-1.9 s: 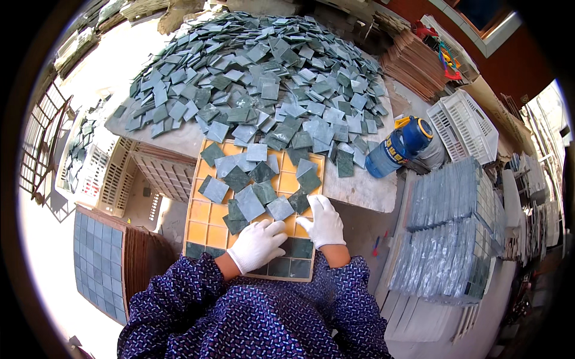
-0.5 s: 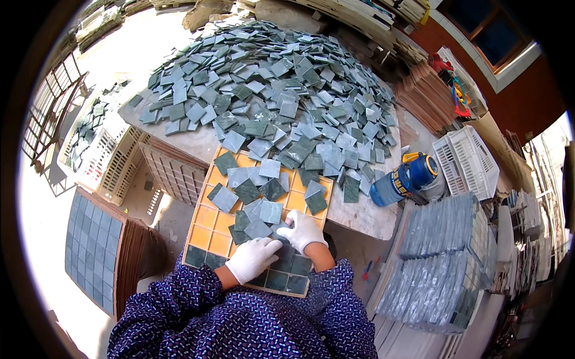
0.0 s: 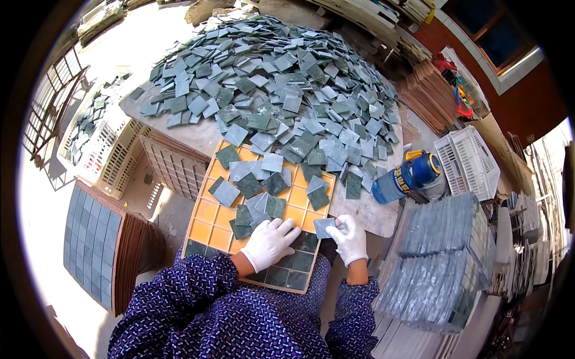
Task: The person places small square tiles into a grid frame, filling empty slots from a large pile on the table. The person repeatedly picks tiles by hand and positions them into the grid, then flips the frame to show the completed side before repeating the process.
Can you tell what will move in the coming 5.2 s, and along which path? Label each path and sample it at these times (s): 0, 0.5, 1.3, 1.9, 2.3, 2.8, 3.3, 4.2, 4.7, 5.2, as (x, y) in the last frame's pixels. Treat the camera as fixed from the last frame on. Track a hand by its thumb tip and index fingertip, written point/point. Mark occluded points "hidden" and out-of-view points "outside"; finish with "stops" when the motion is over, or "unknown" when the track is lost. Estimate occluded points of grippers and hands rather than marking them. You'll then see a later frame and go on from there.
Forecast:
gray-green square tile: (324, 228) (307, 244) (258, 254) hidden hidden hidden (262, 251) stops
green square tile: hidden hidden (230, 233) (209, 236) (219, 238) (223, 241) (230, 241) stops
dark green square tile: (240, 229) (240, 229) (240, 229) (238, 228) (243, 245) (238, 245) (245, 247) stops
dark green square tile: (243, 215) (243, 215) (243, 215) (243, 215) (243, 215) (243, 215) (250, 215) (195, 235) (200, 233) (205, 232)
gray-green square tile: hidden hidden (270, 205) (270, 205) (270, 205) (270, 205) (291, 209) (209, 220) (206, 210) (207, 210)
left hand: (291, 250)/(295, 232) (270, 241)/(282, 224) (232, 241)/(230, 227) (196, 225)/(218, 232) (222, 236)/(221, 230) (222, 250)/(224, 230) (246, 224)/(252, 200) (196, 246)/(197, 221) (199, 244)/(201, 219) (201, 248)/(202, 232)
right hand: (328, 228)/(335, 224) (314, 244)/(316, 236) (263, 273)/(265, 255) (241, 244)/(251, 220) (251, 257)/(250, 234) (247, 247)/(251, 228) (295, 213)/(298, 202) (220, 232)/(221, 222) (213, 224)/(215, 216) (217, 221)/(221, 218)

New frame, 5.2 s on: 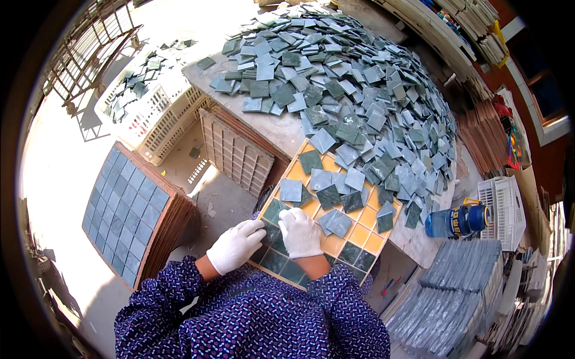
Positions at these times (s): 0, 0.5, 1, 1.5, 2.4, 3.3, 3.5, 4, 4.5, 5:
blue-gray square tile: (290, 190) (286, 188) (295, 225) stops
dark green square tile: (302, 196) (302, 196) (302, 196) (302, 196) (286, 195) (294, 194) (287, 192) stops
dark green square tile: (328, 197) (328, 197) (328, 197) (328, 197) (317, 203) (307, 203) stops
gray-green square tile: (339, 223) (339, 223) (339, 223) (339, 223) hidden (334, 224) (355, 225) (333, 242) stops
gray-green square tile: (327, 222) (327, 222) (327, 222) (327, 222) (327, 222) (327, 222) (332, 226) (317, 226) (317, 236) (314, 234)
dark green square tile: (351, 201) (351, 201) (351, 201) (351, 201) (351, 201) (351, 201) (351, 201) (351, 201) (350, 200) (329, 214)
left hand: (258, 247)/(263, 232) (275, 232)/(263, 197) (266, 236)/(260, 203) (270, 213)/(276, 196) (274, 206)/(290, 181) (290, 210)/(298, 199) (318, 238)/(333, 216) (316, 220)/(322, 215) (306, 233)/(316, 221) (313, 193)/(320, 169)
right hand: (280, 222)/(284, 220) (277, 198)/(293, 176) (285, 237)/(301, 214) (301, 216)/(302, 208) (311, 213)/(326, 192) (329, 235)/(341, 213) (349, 228)/(354, 216) (335, 242)/(338, 232) (340, 211)/(362, 194) (328, 216)/(333, 202)

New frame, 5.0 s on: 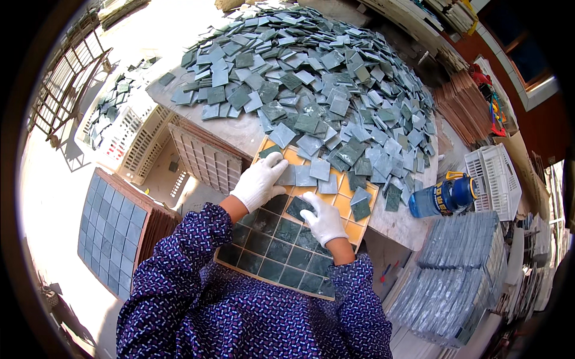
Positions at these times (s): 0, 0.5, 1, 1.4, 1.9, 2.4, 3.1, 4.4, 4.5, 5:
blue-gray square tile: (286, 175) (279, 182) (289, 208) (313, 214) (336, 229) stops
dark green square tile: (360, 209) (360, 209) (360, 209) (355, 208) (357, 208) (357, 209) (351, 232) stops
blue-gray square tile: (360, 196) (360, 196) (360, 196) (360, 196) (360, 196) (360, 196) (360, 196) (367, 203) (362, 209) (356, 214)
blue-gray square tile: (320, 170) (320, 170) (320, 214) hidden hidden hidden hidden hidden hidden hidden
left hand: (282, 189)/(285, 164) (279, 197)/(278, 172) (286, 220)/(290, 196) (306, 225)/(314, 203) (329, 227)/(336, 219) (320, 231)/(330, 217) (324, 222)/(329, 212) (346, 191)/(353, 168) (346, 187)/(354, 167) (329, 215)/(343, 194)
right hand: (301, 210)/(303, 196) (314, 194)/(332, 181) (324, 210)/(324, 201) (345, 216)/(353, 204) (348, 218)/(364, 202) (346, 220)/(365, 203) (352, 232)/(356, 226) (364, 200)/(367, 190) (361, 204)/(362, 194) (357, 215)/(363, 201)

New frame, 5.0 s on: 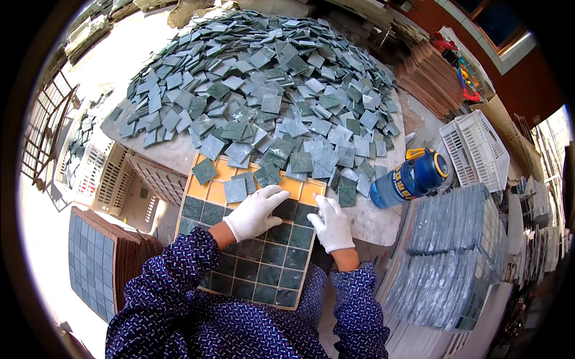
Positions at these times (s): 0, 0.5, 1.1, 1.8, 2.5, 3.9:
blue-gray square tile: (235, 190) (235, 190) (235, 190) (241, 190) (263, 198) hidden
dark green square tile: (267, 175) (267, 175) (267, 175) (272, 179) (312, 200) hidden
left hand: (278, 220)/(289, 196) (282, 223)/(289, 204) (220, 198)/(225, 191) (243, 203)/(241, 176) (254, 193)/(260, 193) (248, 197)/(246, 173)
right hand: (311, 215)/(315, 199) (308, 216)/(312, 205) (288, 211)/(290, 199) (281, 194)/(285, 166) (323, 205)/(320, 196) (273, 200)/(276, 181)

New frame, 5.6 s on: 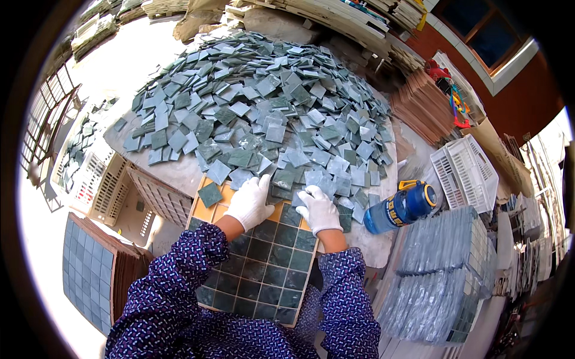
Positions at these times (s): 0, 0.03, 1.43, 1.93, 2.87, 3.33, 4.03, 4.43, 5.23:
dark green square tile: (210, 195) (210, 195) (210, 195) (210, 195) (203, 211) stops
blue-gray square tile: hidden hidden (241, 180) (241, 180) (241, 180) (241, 180) (256, 197) (255, 194) hidden
left hand: (270, 205)/(266, 177) (269, 206)/(265, 179) (267, 219)/(270, 197) (284, 265)/(284, 243) (209, 222)/(210, 200) (213, 222)/(214, 200) (233, 226)/(229, 197) (245, 263)/(245, 228) (258, 268)/(261, 234)
right hand: (297, 208)/(301, 195) (297, 206)/(302, 194) (313, 230)/(312, 214) (262, 200)/(273, 183) (242, 210)/(247, 203) (235, 228)/(241, 207) (259, 209)/(266, 183) (266, 203)/(266, 187) (251, 195)/(254, 179)

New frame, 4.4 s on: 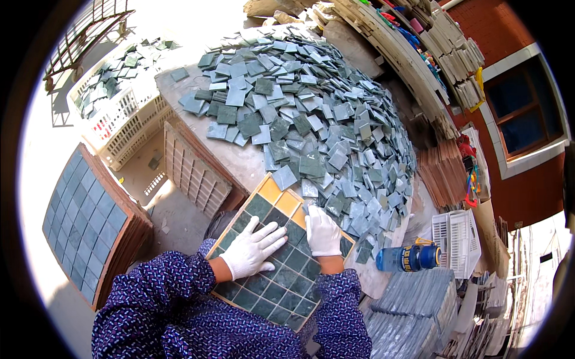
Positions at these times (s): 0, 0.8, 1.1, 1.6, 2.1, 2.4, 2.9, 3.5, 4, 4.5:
blue-gray square tile: (285, 178) (285, 178) (283, 177) (274, 180) (270, 185) hidden hidden hidden (271, 189) (271, 189)
dark green square tile: hidden hidden hidden (312, 167) (306, 171) (291, 197) (287, 202) stops
left hand: (273, 267)/(285, 236) (284, 274)/(297, 245) (263, 277)/(268, 245) (270, 221)/(270, 186) (277, 231)/(275, 194) (273, 223)/(276, 191) (271, 214)/(277, 189) (289, 218)/(298, 190) (235, 279)/(243, 250) (220, 269)/(221, 240)
right hand: (308, 217)/(314, 204) (297, 207)/(305, 193) (279, 185)/(290, 167) (278, 190)/(278, 179) (302, 184)/(315, 161) (281, 204)/(306, 189) (288, 206)/(299, 197) (278, 235)/(307, 216) (286, 266)/(315, 246) (261, 286)/(274, 260)

